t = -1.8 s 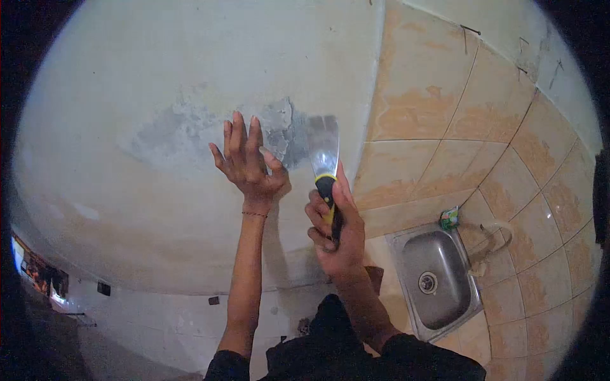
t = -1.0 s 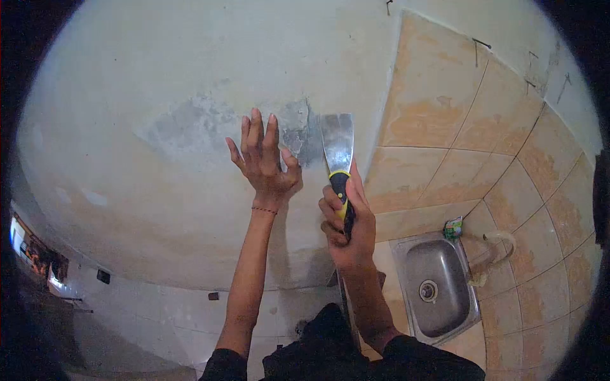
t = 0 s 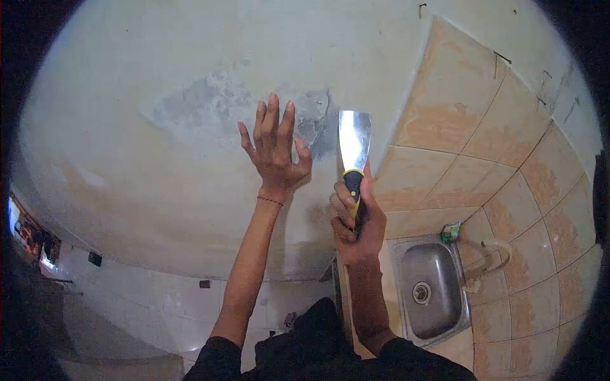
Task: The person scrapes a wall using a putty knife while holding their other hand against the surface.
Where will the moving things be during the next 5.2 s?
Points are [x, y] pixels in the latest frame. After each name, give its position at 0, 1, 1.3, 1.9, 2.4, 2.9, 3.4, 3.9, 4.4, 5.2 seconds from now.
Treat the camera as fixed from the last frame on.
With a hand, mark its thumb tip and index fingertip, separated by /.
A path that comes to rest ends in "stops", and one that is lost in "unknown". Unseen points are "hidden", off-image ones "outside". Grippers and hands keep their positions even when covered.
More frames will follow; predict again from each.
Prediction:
putty knife with black and yellow handle: [354, 169] [348, 172] [351, 167] [356, 170] [354, 169] [354, 165] [351, 166] [349, 164] [349, 166] [332, 168]
right hand: [371, 179]/[359, 158] [358, 187]/[344, 173] [362, 184]/[351, 184] [371, 183]/[369, 158] [368, 184]/[368, 159] [369, 182]/[368, 156] [365, 182]/[362, 156] [362, 180]/[360, 153] [367, 181]/[360, 154] [347, 184]/[339, 194]

